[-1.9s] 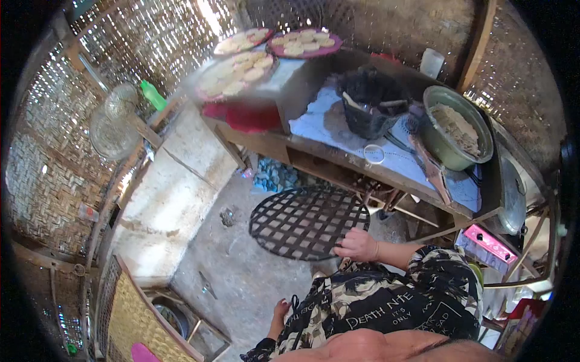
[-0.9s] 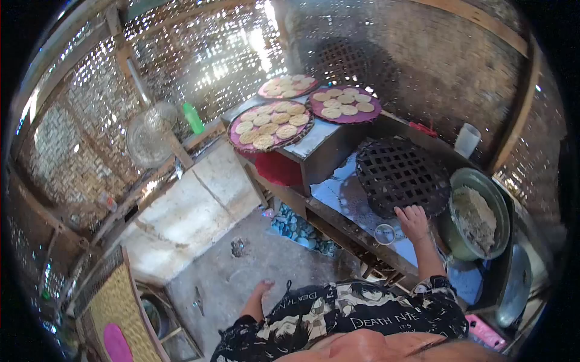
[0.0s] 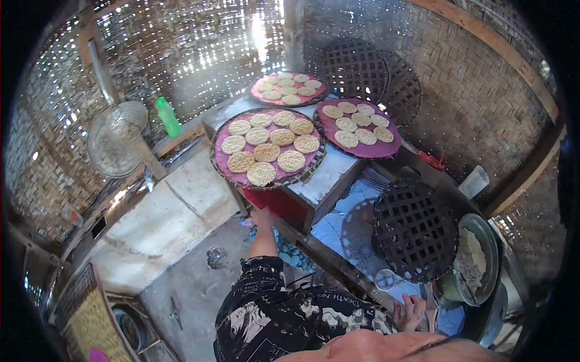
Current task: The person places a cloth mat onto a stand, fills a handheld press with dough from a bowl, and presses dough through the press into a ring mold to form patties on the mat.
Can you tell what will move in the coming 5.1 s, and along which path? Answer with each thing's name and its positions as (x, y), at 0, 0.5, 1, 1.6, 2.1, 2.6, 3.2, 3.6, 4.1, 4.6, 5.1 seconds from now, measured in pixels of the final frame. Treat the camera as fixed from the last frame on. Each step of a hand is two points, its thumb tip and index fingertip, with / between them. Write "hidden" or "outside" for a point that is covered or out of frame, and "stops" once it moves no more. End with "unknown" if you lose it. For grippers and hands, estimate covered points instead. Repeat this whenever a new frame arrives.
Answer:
round pink cloth mat: (276, 204) (271, 203) (268, 204) (279, 206) (276, 205) (227, 193) (259, 206) (352, 216) (440, 228) (458, 219) (419, 234)
left hand: (265, 205)/(257, 209) (254, 208)/(250, 208) (250, 200)/(242, 198) (253, 188)/(249, 191) (253, 186)/(252, 179) (193, 201)/(200, 189) (163, 189)/(177, 167) (255, 179)/(280, 162) (406, 195)/(421, 188) (454, 204)/(460, 201) (382, 218)/(374, 215)
right hand: (399, 305)/(405, 296) (359, 292)/(362, 282) (341, 289)/(342, 279) (345, 299)/(347, 290) (343, 299)/(345, 291) (339, 300)/(340, 292) (319, 240)/(288, 237) (375, 250)/(348, 234) (431, 253)/(427, 233) (470, 250)/(465, 229) (459, 238)/(470, 224)

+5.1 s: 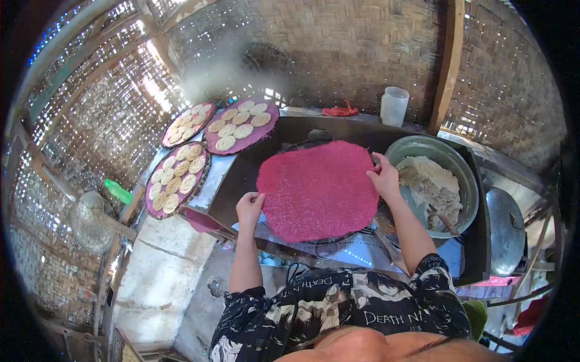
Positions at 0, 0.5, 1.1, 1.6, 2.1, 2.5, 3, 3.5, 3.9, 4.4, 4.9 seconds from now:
white ring mold: (326, 249) (326, 249) (326, 249) (326, 249) (329, 249) (254, 230) (300, 215) stops
press barrel with dark winged handles: (391, 249) (391, 249) (391, 249) (394, 255) (393, 253) (392, 260) (401, 257) (404, 184) (402, 198) (419, 157) (352, 173)
wooden press plunger with white piston: (395, 249) (395, 249) (395, 249) (398, 254) (394, 252) (393, 260) (405, 256) (415, 180) (412, 193) (475, 153) (407, 184)
wooden-handled dough spatula: (443, 219) (443, 219) (443, 219) (443, 219) (443, 219) (443, 219) (443, 219) (443, 219) (443, 219) (443, 219) (454, 207)
left hand: (262, 195)/(257, 195) (268, 196)/(261, 197) (265, 199)/(259, 201) (334, 277)/(338, 272) (324, 259)/(328, 250) (259, 240)/(256, 238) (294, 226)/(294, 215) (394, 187)/(390, 182) (391, 198)/(390, 188) (456, 165)/(454, 142) (407, 170)/(395, 156)
right hand: (369, 173)/(375, 153) (371, 169)/(378, 151) (408, 227)/(413, 216) (404, 274)/(418, 255) (405, 276)/(414, 263) (404, 279)/(409, 265) (416, 280)/(421, 261) (425, 174)/(427, 169) (425, 186)/(431, 156) (497, 165)/(501, 165) (462, 215)/(457, 211)

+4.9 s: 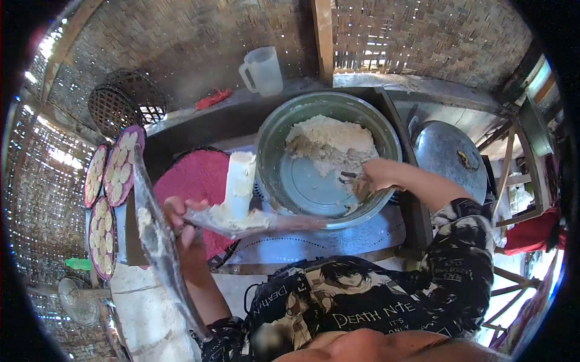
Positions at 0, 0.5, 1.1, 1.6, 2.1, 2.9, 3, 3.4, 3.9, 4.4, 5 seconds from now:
press barrel with dark winged handles: (156, 240) (166, 226) (155, 247) (185, 230) (262, 204) (262, 191) (252, 193) (276, 194) (269, 185) (258, 177) (272, 188)
wooden press plunger with white piston: (238, 213) (242, 220) (225, 243) (234, 237) (255, 232) (280, 226) (273, 226) (280, 241) (274, 230) (272, 218) (276, 227)
wooden-handled dough spatula: (361, 181) (384, 156) (383, 175) (377, 187) (341, 172) (312, 194) (317, 171) (323, 176) (327, 160) (329, 150) (330, 159)
left hand: (191, 231)/(176, 215) (192, 227)/(188, 211) (176, 249)/(174, 233) (202, 220)/(193, 207) (270, 201)/(264, 171) (277, 185)/(270, 164) (269, 185)/(263, 166) (279, 181)/(274, 171) (274, 175)/(265, 168) (269, 172)/(263, 162) (273, 180)/(268, 173)
right hand: (377, 188)/(370, 181) (389, 151)/(393, 151) (395, 173)/(395, 170) (379, 194)/(382, 190) (382, 186)/(372, 169) (347, 194)/(346, 189) (368, 171)/(371, 164) (321, 192)/(317, 187) (353, 159)/(354, 150) (360, 150)/(364, 139) (350, 158)/(348, 150)

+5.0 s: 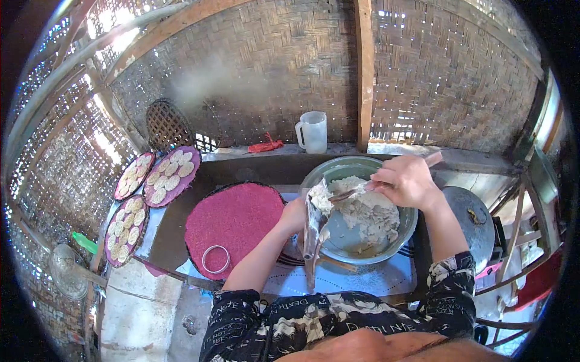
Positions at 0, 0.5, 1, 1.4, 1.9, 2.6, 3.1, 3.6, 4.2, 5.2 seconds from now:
press barrel with dark winged handles: (314, 220) (304, 197) (314, 172) (321, 175) (303, 170) (281, 166) (299, 174) (226, 224) (205, 249) (173, 248)
wooden press plunger with white piston: (312, 252) (315, 234) (337, 216) (341, 215) (336, 203) (316, 204) (334, 181) (305, 250) (214, 245) (178, 230)
wooden-handled dough spatula: (370, 186) (376, 173) (363, 192) (359, 198) (374, 198) (350, 214) (366, 210) (371, 239) stops
left hand: (317, 213)/(312, 209) (315, 192)/(316, 186) (310, 161)/(318, 159) (314, 162)/(321, 161) (322, 165)/(319, 154) (279, 175)/(289, 174) (322, 166)/(309, 146) (263, 241)/(260, 228) (223, 262)/(215, 239) (139, 219)/(151, 192)
right hand: (381, 189)/(380, 182) (401, 180)/(401, 172) (375, 204)/(381, 197) (377, 206)/(382, 202) (390, 208)/(394, 202) (371, 226)/(373, 219) (386, 227)/(385, 228) (341, 221)/(288, 252) (227, 273)/(209, 225) (205, 234)/(214, 261)

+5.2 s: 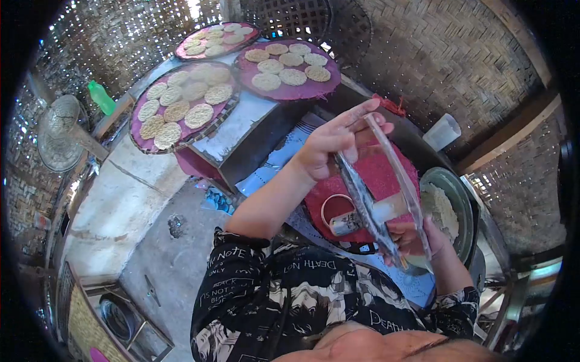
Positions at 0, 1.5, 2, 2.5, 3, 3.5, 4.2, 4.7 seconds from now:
white ring mold: (339, 213) (339, 213) (339, 213) (340, 213) (342, 204) (324, 179) stops
press barrel with dark winged handles: (362, 206) (350, 203) (362, 207) (280, 185) (263, 183) (267, 180) (335, 165) (342, 173)
wooden press plunger with white piston: (401, 192) (362, 194) (377, 195) (271, 174) (249, 174) (254, 171) (354, 155) (351, 161)
left hand: (348, 136)/(373, 101) (297, 120)/(326, 130) (309, 122)/(345, 131) (293, 180)/(290, 160) (284, 174)/(278, 155) (290, 187)/(282, 156) (292, 88)/(323, 85) (283, 100)/(308, 98)
right hand: (429, 216)/(379, 233) (387, 219)/(375, 225) (405, 225)/(388, 223) (359, 202)/(363, 203) (361, 195)/(366, 196) (342, 170)/(346, 172) (380, 172)/(357, 197) (379, 170)/(373, 196)

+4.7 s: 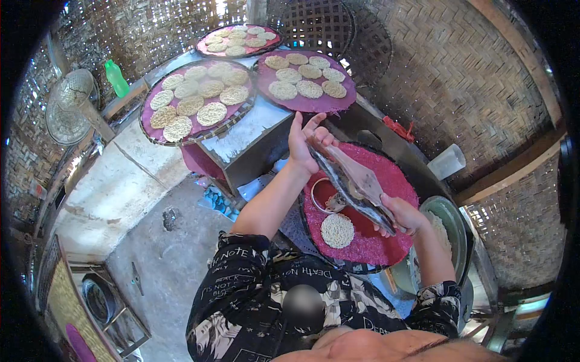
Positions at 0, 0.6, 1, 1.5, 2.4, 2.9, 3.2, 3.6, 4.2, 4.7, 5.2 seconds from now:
press barrel with dark winged handles: (347, 192) (344, 178) (337, 192) (383, 179) (449, 265) (473, 256) (474, 256) (456, 251) (446, 253) (447, 257) (438, 255)
wooden press plunger with white piston: (358, 181) (354, 170) (345, 185) (397, 173) (491, 289) (484, 275) (474, 277) (456, 276) (451, 277) (452, 276) (440, 272)
wooden-handled dough spatula: (427, 281) (427, 281) (427, 281) (427, 281) (427, 281) (428, 274) (451, 282) (451, 284) (445, 280) (441, 285) (446, 284)
left hand: (299, 112)/(324, 113) (290, 105)/(312, 110) (282, 113)/(304, 123) (380, 189)/(377, 173) (446, 274)/(455, 263) (478, 266)/(482, 257) (474, 268)/(481, 249) (459, 267)/(456, 249) (431, 288)/(432, 268) (447, 267)/(449, 250) (444, 260)/(445, 242)
right hand: (383, 194)/(374, 218) (376, 185)/(376, 203) (365, 201)/(365, 219) (403, 200)/(396, 200) (508, 300)/(516, 298) (428, 275)/(431, 268) (455, 288)/(453, 285) (457, 286)/(458, 285) (448, 283)/(448, 281) (446, 288)/(446, 287) (452, 289)/(449, 285)

